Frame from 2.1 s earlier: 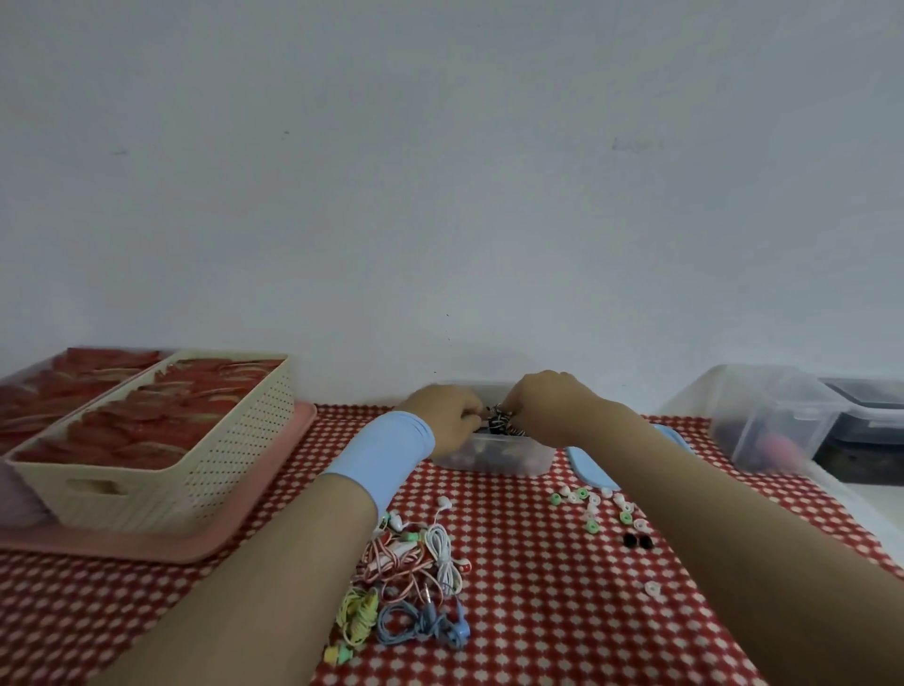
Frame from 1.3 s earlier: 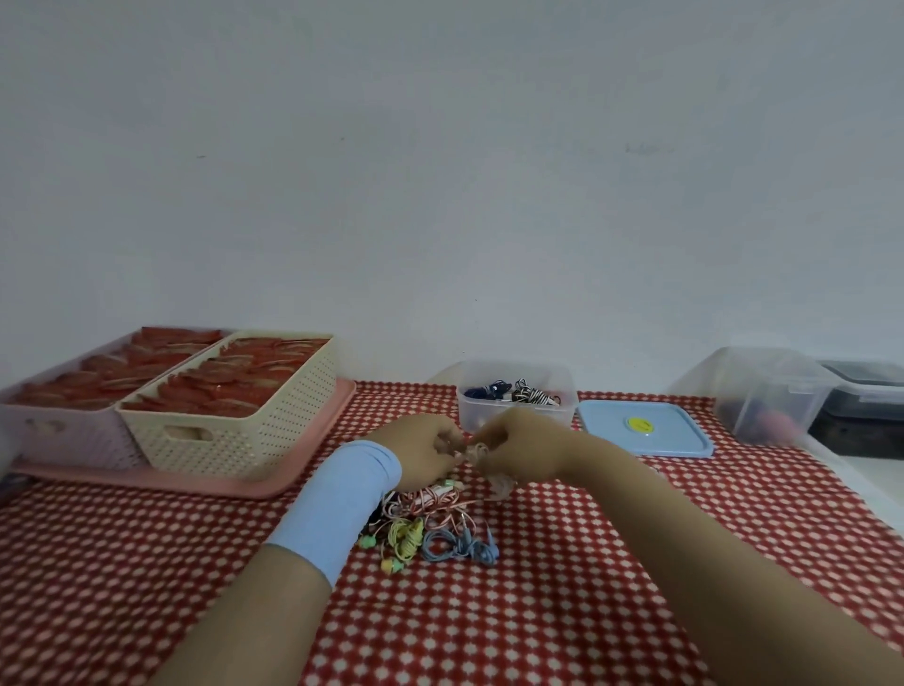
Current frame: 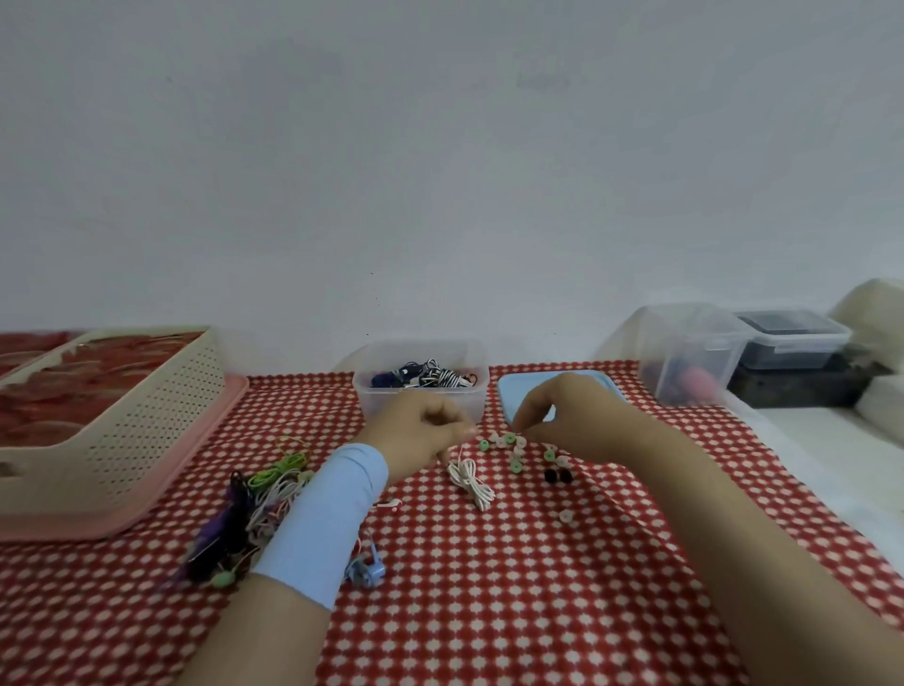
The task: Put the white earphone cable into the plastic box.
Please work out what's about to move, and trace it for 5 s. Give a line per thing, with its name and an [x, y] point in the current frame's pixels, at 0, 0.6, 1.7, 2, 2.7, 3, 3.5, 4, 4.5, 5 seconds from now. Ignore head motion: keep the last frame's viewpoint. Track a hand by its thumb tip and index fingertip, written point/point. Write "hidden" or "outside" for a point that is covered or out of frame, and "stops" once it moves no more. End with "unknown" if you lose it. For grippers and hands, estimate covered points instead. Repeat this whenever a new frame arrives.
white earphone cable: [470, 481] [476, 481] [477, 484] [486, 477] [485, 477] [484, 474] [486, 472] [485, 475] [489, 478] [475, 478]
small white ear tip: hidden hidden hidden [503, 409] [491, 409] [490, 406] [488, 404] [488, 416] [494, 413] [501, 442]
left hand: [475, 430]/[473, 435] [466, 428]/[475, 418] [484, 425]/[499, 417] [481, 414]/[492, 408] [480, 413]/[494, 406] [481, 410]/[490, 403] [478, 414]/[483, 401] [480, 421]/[489, 409] [486, 419]/[491, 410] [458, 489]/[459, 466]
right hand: [528, 428]/[511, 430] [509, 438]/[505, 437] [551, 426]/[538, 423] [512, 402]/[504, 406] [498, 409]/[481, 409] [495, 407]/[484, 409] [496, 398]/[485, 402] [491, 414]/[480, 419] [498, 417]/[485, 417] [510, 439]/[508, 441]

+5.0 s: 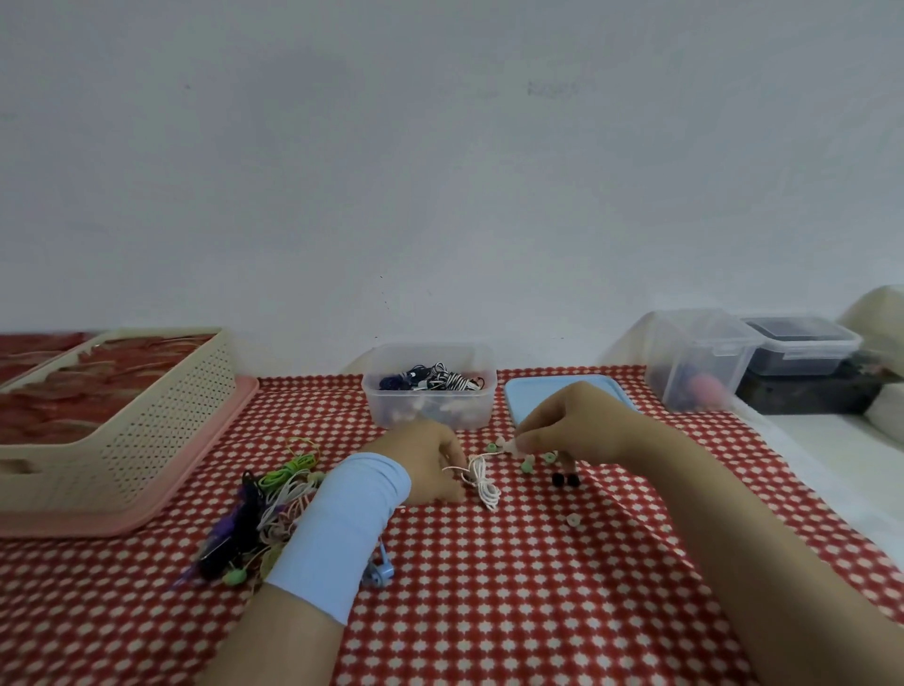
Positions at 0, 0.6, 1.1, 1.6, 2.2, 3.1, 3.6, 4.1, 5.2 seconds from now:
white earphone cable: [482, 481] [479, 481] [485, 479] [493, 479] [487, 479] [482, 482] [485, 485] [486, 488] [435, 340]
small white ear tip: [508, 446] [507, 467] hidden hidden hidden hidden hidden hidden hidden
small white ear tip: hidden [570, 464] [510, 419] [499, 403] [492, 417] [493, 419] [491, 424] [490, 427] hidden
left hand: [466, 492]/[466, 469] [437, 455]/[447, 445] [476, 414]/[479, 419] [475, 410]/[493, 400] [486, 426]/[496, 417] [490, 429]/[492, 420] [486, 430]/[491, 422] [485, 432]/[489, 422] [399, 334]/[402, 324]
right hand: [517, 443]/[515, 445] [573, 465]/[574, 459] [513, 425]/[510, 429] [502, 413]/[496, 408] [500, 418]/[484, 417] [497, 426]/[493, 421] [499, 425]/[479, 420] [495, 425]/[477, 421] [454, 347]/[452, 356]

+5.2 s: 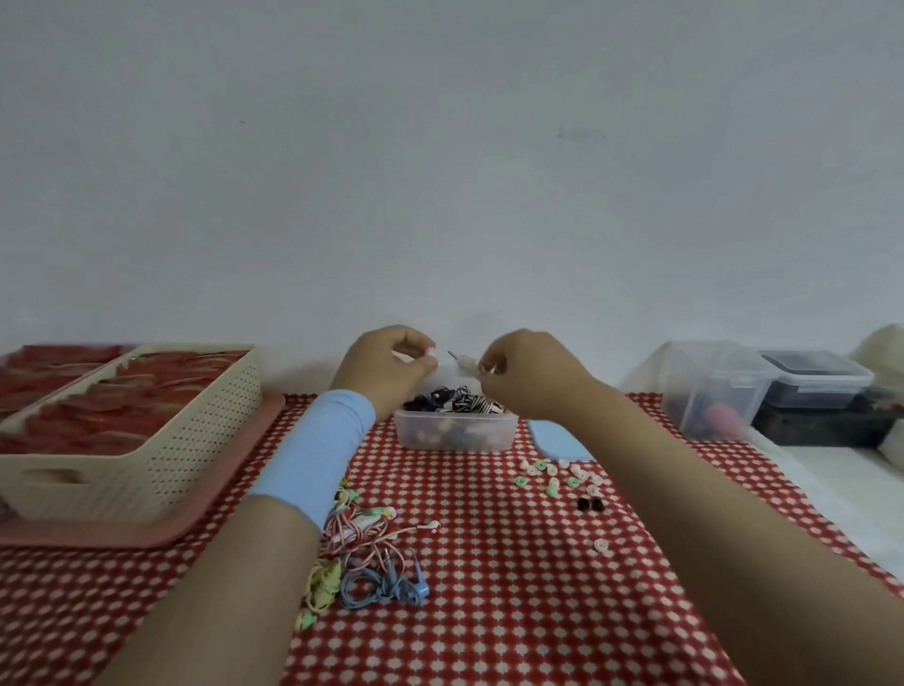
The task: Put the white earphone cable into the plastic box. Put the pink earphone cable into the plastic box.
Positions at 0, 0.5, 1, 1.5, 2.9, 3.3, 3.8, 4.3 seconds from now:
white earphone cable: [466, 365] [427, 399] [422, 403] hidden hidden hidden hidden hidden
pink earphone cable: [364, 545] [364, 545] [364, 545] [346, 546] [469, 466] [496, 502] [535, 499] [499, 511]
left hand: [433, 358]/[436, 349] [403, 373]/[409, 370] [391, 390]/[398, 390] [354, 524]/[355, 503] [445, 436]/[442, 459] [467, 445]/[495, 446] [525, 499]/[530, 495] [525, 451]/[542, 442]
right hand: [484, 372]/[481, 380] [444, 387]/[433, 366] [435, 378]/[414, 386] [359, 519]/[355, 504] [535, 479]/[499, 482] [563, 451]/[530, 434] [600, 458]/[586, 460] [589, 466]/[576, 460]

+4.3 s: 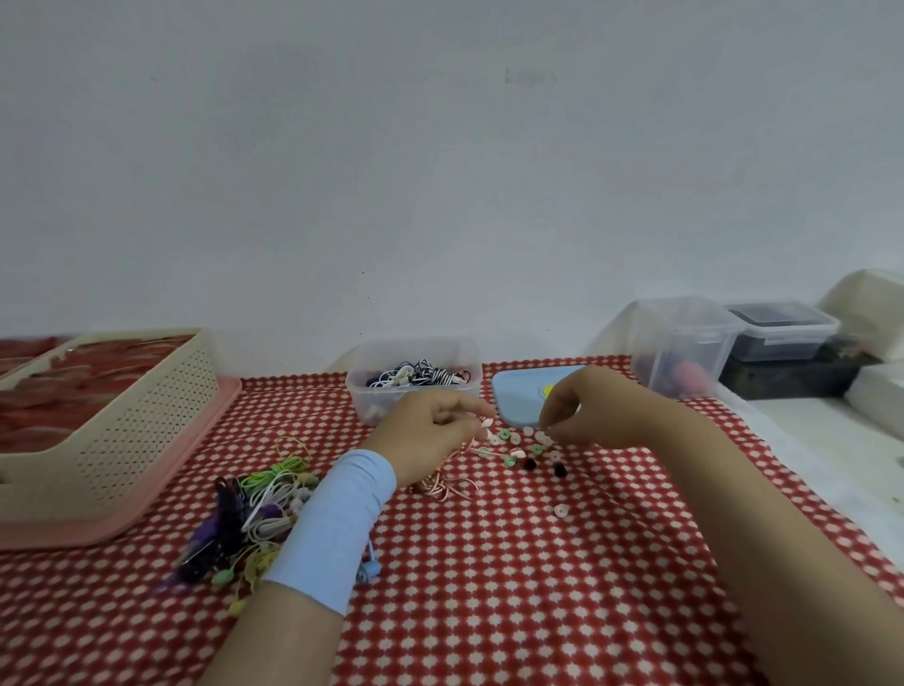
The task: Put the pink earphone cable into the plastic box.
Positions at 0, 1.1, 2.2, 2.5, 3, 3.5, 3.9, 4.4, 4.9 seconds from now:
small pale ear tip: [541, 437] [481, 407] [479, 401] [480, 407] [483, 404] [473, 398] [477, 409] [480, 418] [475, 408]
left hand: [481, 421]/[498, 410] [473, 409]/[486, 399] [469, 402]/[473, 396] [469, 411]/[479, 400] [473, 412]/[482, 400] [464, 403]/[477, 398] [468, 415]/[474, 407] [471, 421]/[480, 414] [468, 411]/[476, 408]
right hand: [551, 432]/[537, 426] [487, 409]/[473, 411] [485, 396]/[471, 401] [483, 409]/[471, 409] [484, 410]/[473, 412] [480, 397]/[469, 392] [483, 410]/[473, 408] [483, 419]/[473, 422] [480, 411]/[472, 406]

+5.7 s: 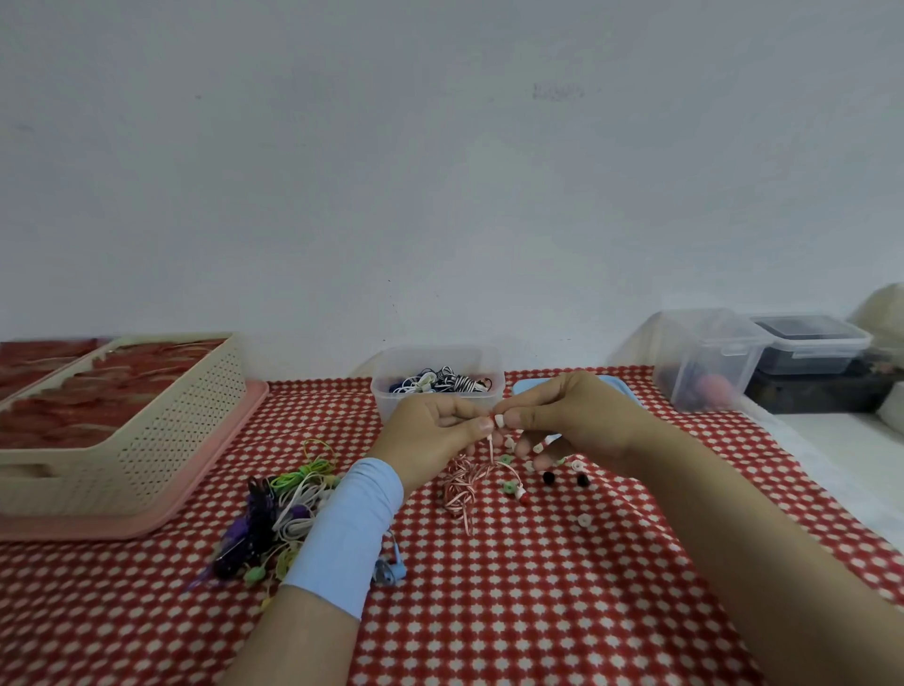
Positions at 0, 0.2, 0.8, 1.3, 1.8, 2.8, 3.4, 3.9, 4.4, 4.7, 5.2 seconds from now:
right hand: [506, 420]/[492, 419] [507, 425]/[494, 426] [500, 411]/[496, 410] [503, 408]/[491, 408] [545, 460]/[537, 458] [502, 407]/[493, 409] [505, 406]/[493, 408] [503, 411]/[490, 410] [504, 423]/[498, 429] [502, 408]/[499, 415] [504, 416]/[499, 411]

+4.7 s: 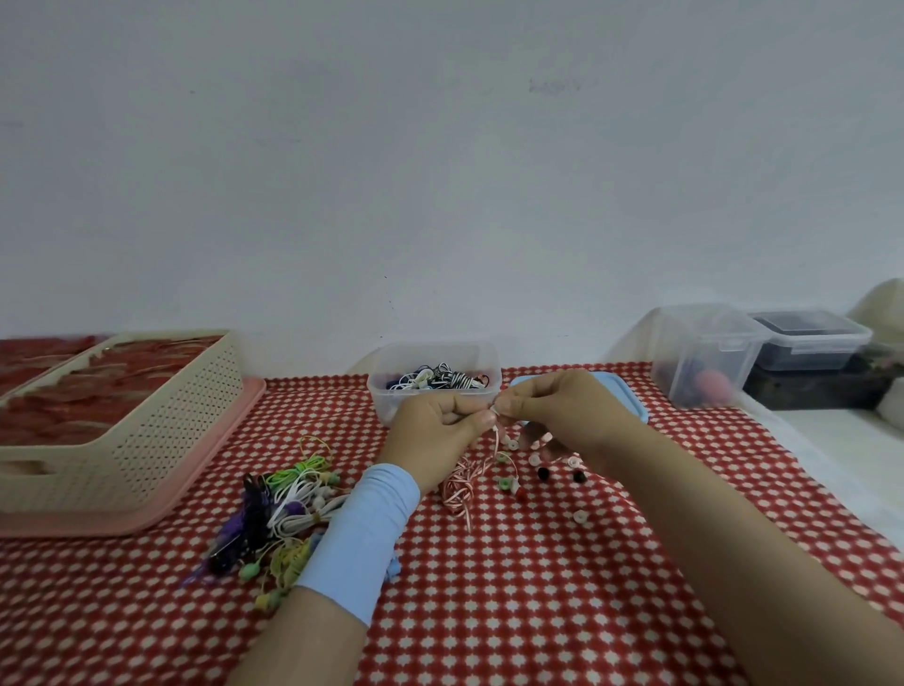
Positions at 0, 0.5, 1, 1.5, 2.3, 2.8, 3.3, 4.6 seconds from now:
right hand: [497, 404]/[495, 412] [499, 412]/[494, 408] [503, 414]/[499, 414] [508, 390]/[492, 384] [502, 404]/[491, 399] [501, 401]/[499, 408] [512, 386]/[498, 402] [536, 407]/[526, 403]

